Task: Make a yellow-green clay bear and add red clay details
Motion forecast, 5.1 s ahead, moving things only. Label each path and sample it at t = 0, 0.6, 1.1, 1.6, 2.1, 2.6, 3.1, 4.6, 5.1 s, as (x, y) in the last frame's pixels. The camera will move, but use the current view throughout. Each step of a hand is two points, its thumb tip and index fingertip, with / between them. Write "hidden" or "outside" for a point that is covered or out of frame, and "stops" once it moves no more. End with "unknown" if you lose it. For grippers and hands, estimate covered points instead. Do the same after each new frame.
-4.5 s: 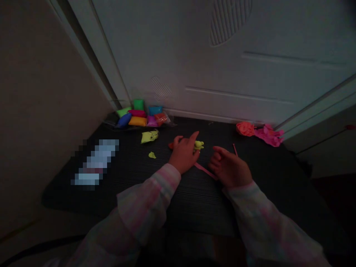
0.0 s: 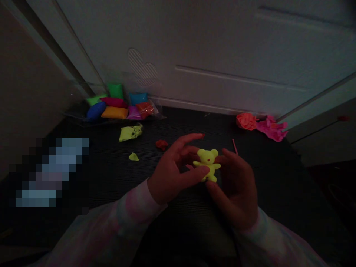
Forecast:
yellow-green clay bear: (207, 164) (204, 146) (198, 140) (199, 142) stops
left hand: (210, 172)/(204, 137) (182, 138)/(180, 140) (169, 135)/(168, 131) (159, 137)/(157, 137) (158, 140)/(155, 141) (169, 154)/(167, 155) (170, 151)/(171, 155) (174, 153)/(173, 152) (173, 152)/(171, 150)
right hand: (208, 185)/(225, 153) (204, 153)/(210, 138) (198, 147)/(203, 132) (197, 148)/(202, 134) (216, 140)/(232, 124) (171, 157)/(171, 149) (175, 158)/(173, 152) (177, 156)/(175, 154) (178, 156)/(177, 150)

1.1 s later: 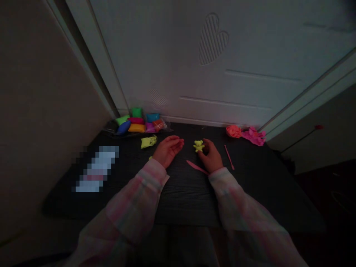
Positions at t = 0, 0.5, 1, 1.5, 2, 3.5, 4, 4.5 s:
left hand: (178, 142)/(178, 139) (172, 143)/(170, 144) (172, 145)/(169, 146) (181, 152)/(178, 155) (181, 151)/(180, 155) (183, 153)/(182, 153) stops
right hand: (199, 152)/(202, 140) (198, 152)/(201, 142) (211, 145)/(221, 134) (181, 155)/(181, 150) (184, 156)/(183, 152) (185, 155)/(183, 154) (185, 155)/(184, 151) (185, 156)/(184, 155)

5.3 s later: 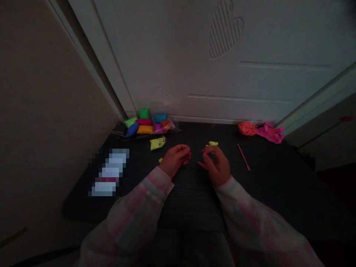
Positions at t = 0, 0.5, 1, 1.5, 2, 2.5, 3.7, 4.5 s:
left hand: (192, 150)/(190, 151) (187, 166)/(185, 165) (188, 165)/(188, 165) stops
right hand: (205, 155)/(204, 157) (196, 177)/(194, 177) (205, 183)/(196, 178) (204, 192)/(196, 189) (204, 197)/(197, 189) (205, 197)/(198, 184) (210, 197)/(202, 186) (208, 195)/(201, 183)

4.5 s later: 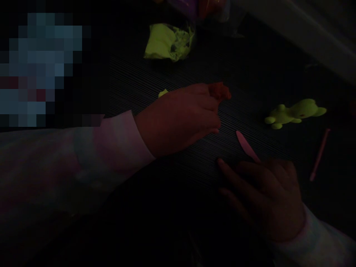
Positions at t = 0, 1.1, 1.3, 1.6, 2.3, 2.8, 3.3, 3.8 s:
left hand: (217, 132)/(211, 132) (213, 140)/(207, 138) (213, 140)/(207, 138) (219, 142)/(206, 136) (216, 141)/(207, 135) (212, 138)/(207, 134) (208, 121)/(220, 117) (217, 127)/(224, 125)
right hand: (221, 188)/(219, 167) (218, 192)/(216, 167) (216, 195)/(212, 171) (217, 197)/(212, 171) (242, 185)/(245, 156) (255, 182)/(256, 178) (249, 178)/(240, 170) (244, 179)/(236, 169)

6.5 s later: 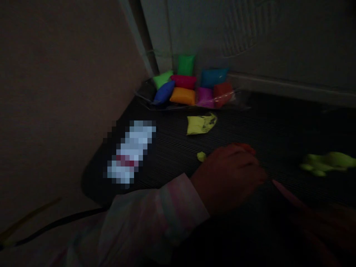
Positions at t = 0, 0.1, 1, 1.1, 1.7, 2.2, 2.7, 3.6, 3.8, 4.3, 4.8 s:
tiny red clay piece: hidden hidden (339, 240) (338, 238) hidden hidden (288, 189) (286, 188) (292, 197) (298, 207) (311, 220)
left hand: (266, 180)/(264, 180) (272, 185)/(269, 181) (324, 250)/(341, 246) (323, 249)/(342, 243) (347, 243)/(355, 219) (297, 179)/(338, 192) (283, 194)/(285, 188) (281, 193)/(285, 190) (291, 202)/(295, 197) (299, 210)/(303, 212) (308, 225)/(313, 228)

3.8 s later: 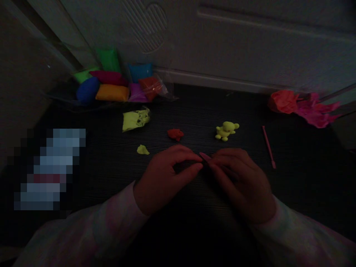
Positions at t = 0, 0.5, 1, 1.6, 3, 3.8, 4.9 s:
tiny red clay piece: (202, 162) (205, 168) (209, 174) (202, 166) (186, 151) hidden hidden
left hand: (200, 166)/(205, 162) (204, 170)/(208, 171) (208, 179)/(211, 180) (202, 168)/(203, 174) (187, 153)/(186, 154) (185, 158)/(183, 167) (180, 141)/(177, 138)
right hand: (214, 169)/(208, 164) (213, 175)/(207, 171) (215, 181)/(209, 180) (211, 186)/(202, 170) (186, 167)/(184, 154) (191, 153)/(188, 152) (184, 131)/(181, 130)

